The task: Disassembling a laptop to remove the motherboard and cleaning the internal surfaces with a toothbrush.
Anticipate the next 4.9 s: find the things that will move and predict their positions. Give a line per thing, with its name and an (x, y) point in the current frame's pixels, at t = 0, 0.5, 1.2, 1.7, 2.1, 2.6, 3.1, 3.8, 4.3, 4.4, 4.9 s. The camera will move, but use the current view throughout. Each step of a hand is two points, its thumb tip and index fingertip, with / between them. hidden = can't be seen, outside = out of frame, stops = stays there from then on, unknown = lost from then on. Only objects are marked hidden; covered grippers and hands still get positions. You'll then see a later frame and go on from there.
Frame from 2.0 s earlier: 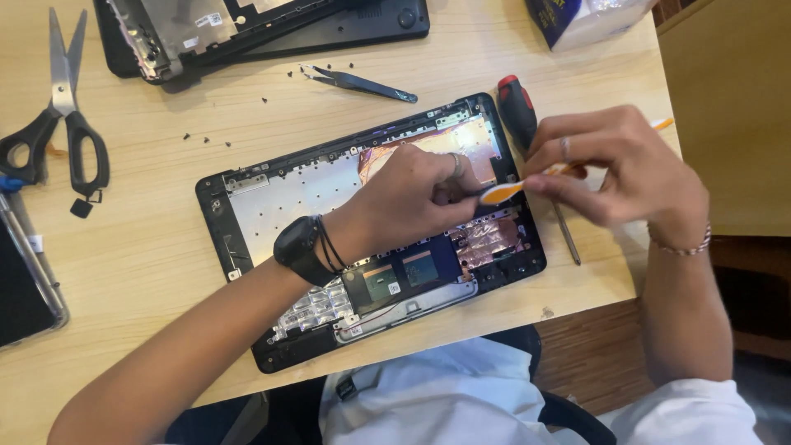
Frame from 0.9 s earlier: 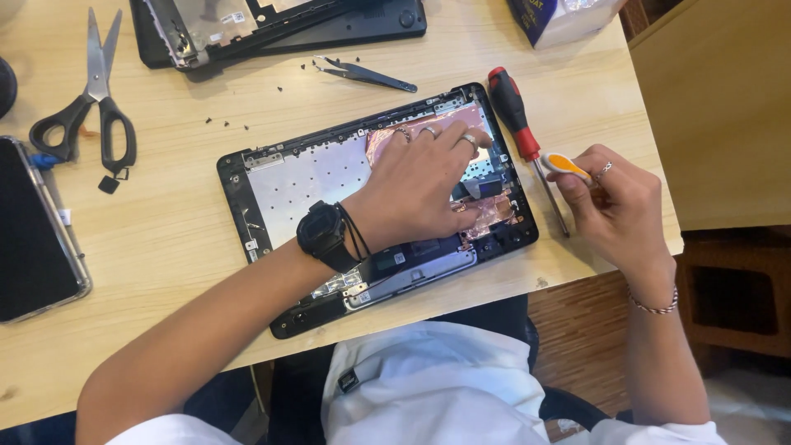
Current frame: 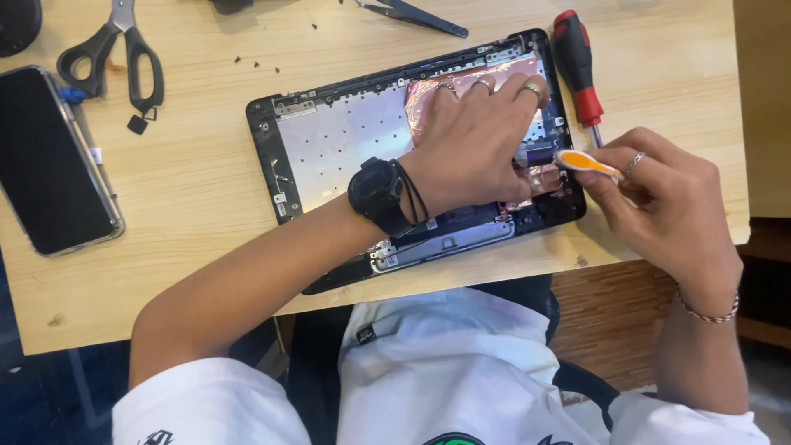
orange and white toothbrush: (633, 180) (771, 163) (745, 144) (723, 140) (701, 176) (624, 219) (688, 265) (593, 257) (585, 263) (573, 252) (576, 266)
left hand: (537, 182)/(537, 104) (524, 174)/(536, 112) (512, 169)/(533, 111) (511, 167)/(532, 113) (514, 169)/(531, 111) (546, 209)/(555, 177) (564, 197)/(563, 192) (560, 205)/(557, 205) (557, 205)/(550, 204) (555, 204)/(551, 203) (555, 212)/(550, 210)
right hand: (584, 170)/(588, 161) outside/(788, 194) (781, 145)/(760, 166) (708, 147)/(709, 164) (637, 166)/(632, 169) (587, 206)/(578, 194) (618, 229)/(664, 199) (581, 256)/(598, 254) (573, 261)/(587, 274) (564, 258)/(579, 273) (568, 265)/(577, 277)

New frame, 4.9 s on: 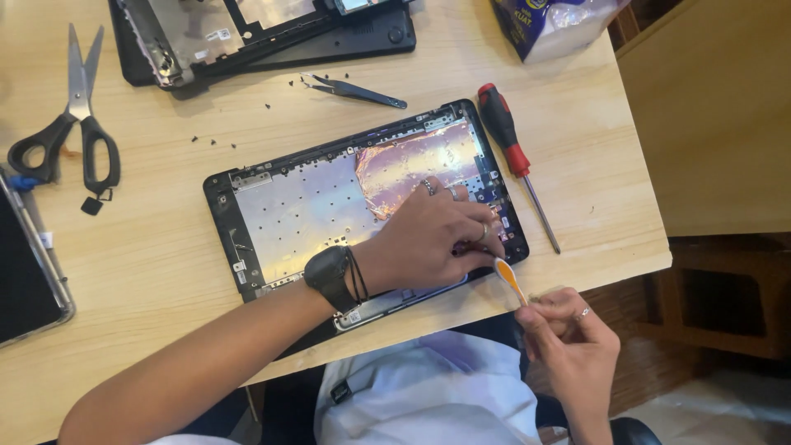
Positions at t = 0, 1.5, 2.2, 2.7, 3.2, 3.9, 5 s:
orange and white toothbrush: (526, 307) (527, 294) (529, 284) (533, 286) (542, 299) (534, 281) (538, 288)
left hand: (500, 259)/(496, 256) (487, 246)/(498, 260) stops
right hand: (519, 306)/(529, 316) (534, 306)/(540, 301) (536, 296)/(542, 290) (540, 298)/(546, 293) (547, 307)/(554, 297) (545, 295)/(549, 285) (548, 297)/(553, 289)

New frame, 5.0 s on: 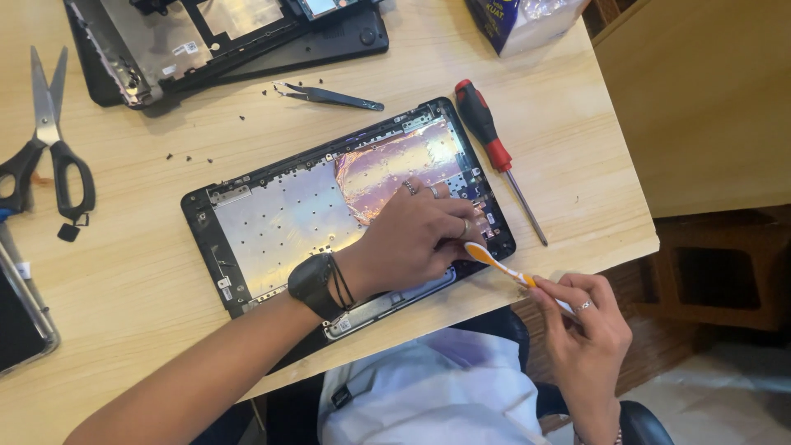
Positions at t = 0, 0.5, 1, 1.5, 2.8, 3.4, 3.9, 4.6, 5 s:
orange and white toothbrush: (526, 281) (520, 279) (522, 275) (520, 279) (527, 284) (536, 283) (517, 277) (550, 294) (582, 288)
left hand: (473, 247)/(478, 250) (465, 244)/(482, 256) (475, 246)/(479, 252) (474, 249)/(482, 254) (477, 249)/(482, 251) (476, 249)/(482, 250) (473, 244)/(485, 256) (484, 251)/(485, 252) (473, 209)/(479, 212)
right hand: (537, 289)/(541, 281) (530, 290)/(534, 283) (531, 285)/(535, 278) (529, 288)/(531, 283) (533, 294)/(537, 286) (543, 288)/(548, 282) (526, 286)/(528, 279) (558, 298)/(561, 291) (589, 294)/(590, 291)

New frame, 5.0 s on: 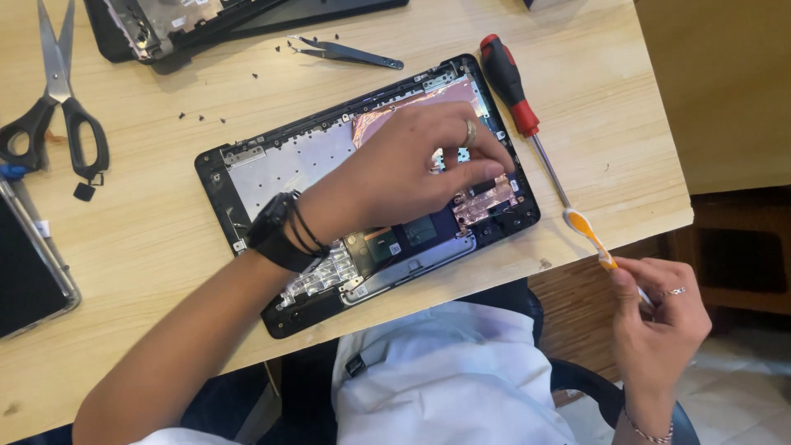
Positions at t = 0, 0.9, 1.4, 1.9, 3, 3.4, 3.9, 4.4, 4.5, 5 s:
orange and white toothbrush: (608, 261) (552, 227) (602, 203) (574, 267) (476, 279) (494, 254) (427, 275) (515, 233) (546, 207) (510, 123)
left hand: (500, 169)/(506, 174) (477, 187)/(475, 179) (467, 162)/(466, 165) (467, 170)/(462, 179) (357, 210)/(428, 184) (387, 198)/(415, 192) (297, 159)/(386, 140) (304, 175)/(358, 149) (302, 171)/(358, 141) (287, 148)/(379, 100)
right hand: (616, 267)/(617, 264) (569, 233)/(573, 221) (609, 214)/(610, 206) (582, 279)/(584, 266) (493, 289)/(492, 277) (497, 277)/(501, 260) (454, 287)/(447, 273) (528, 244)/(527, 229) (561, 210)/(569, 197) (525, 147)/(517, 131)

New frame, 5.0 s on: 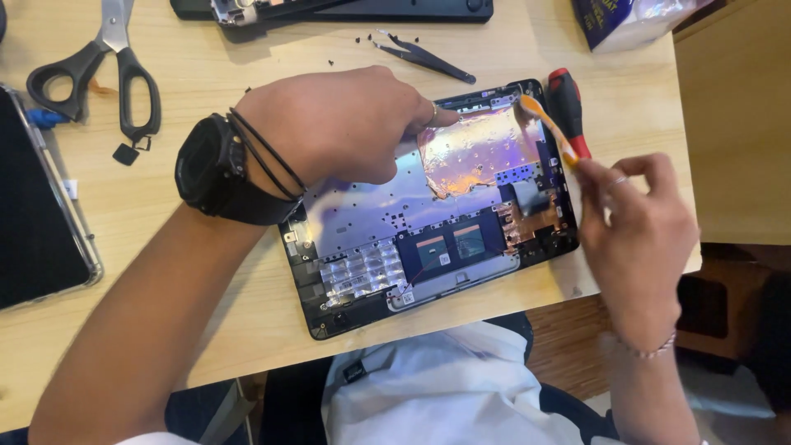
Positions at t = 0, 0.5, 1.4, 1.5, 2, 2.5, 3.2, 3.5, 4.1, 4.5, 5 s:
orange and white toothbrush: (570, 156) (505, 148) (504, 151) (502, 155) (402, 171) (366, 175) (353, 190) (438, 168) (328, 219) (322, 217) (337, 241)
left hand: (369, 146)/(458, 113) (350, 139)/(425, 66) (283, 109)/(273, 95) (284, 105)/(283, 96) (230, 135)/(253, 144) (253, 143)/(255, 144) (265, 145)/(258, 145) (268, 144)/(261, 146) (264, 144)/(262, 148) (259, 144)/(258, 150) (257, 144)/(255, 152)
right hand: (579, 181)/(577, 164) (531, 168)/(523, 148) (513, 168)/(519, 153) (509, 176)/(510, 156) (425, 208)/(409, 165) (395, 210)/(377, 171) (387, 229)/(367, 185) (437, 200)/(429, 168) (363, 271)/(330, 221) (357, 270)/(326, 227) (368, 291)/(344, 247)

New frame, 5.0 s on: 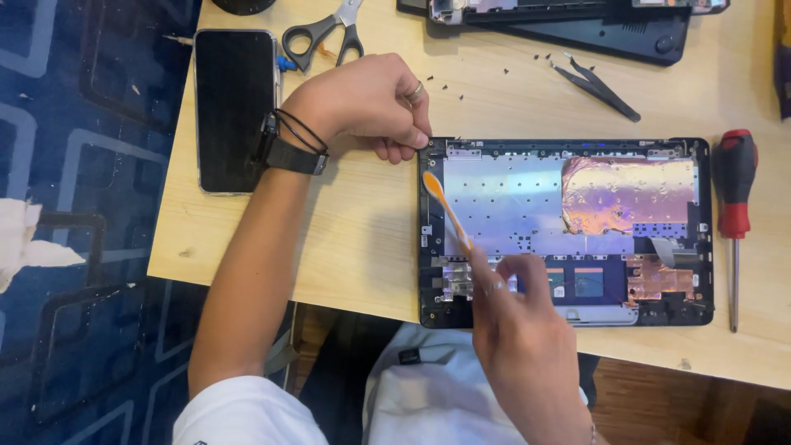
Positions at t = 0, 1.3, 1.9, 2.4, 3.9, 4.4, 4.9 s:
orange and white toothbrush: (466, 245) (505, 333) (737, 194) hidden (767, 200) (648, 258) (521, 320)
red and black screwdriver: (734, 220) (734, 220) (734, 220) (738, 291) (749, 204) hidden hidden
right hand: (481, 297)/(473, 252) (565, 369)/(523, 334) (719, 203)/(740, 196) (747, 307)/(714, 286) (746, 205)/(768, 195) (650, 313)/(631, 288) (559, 373)/(534, 332)

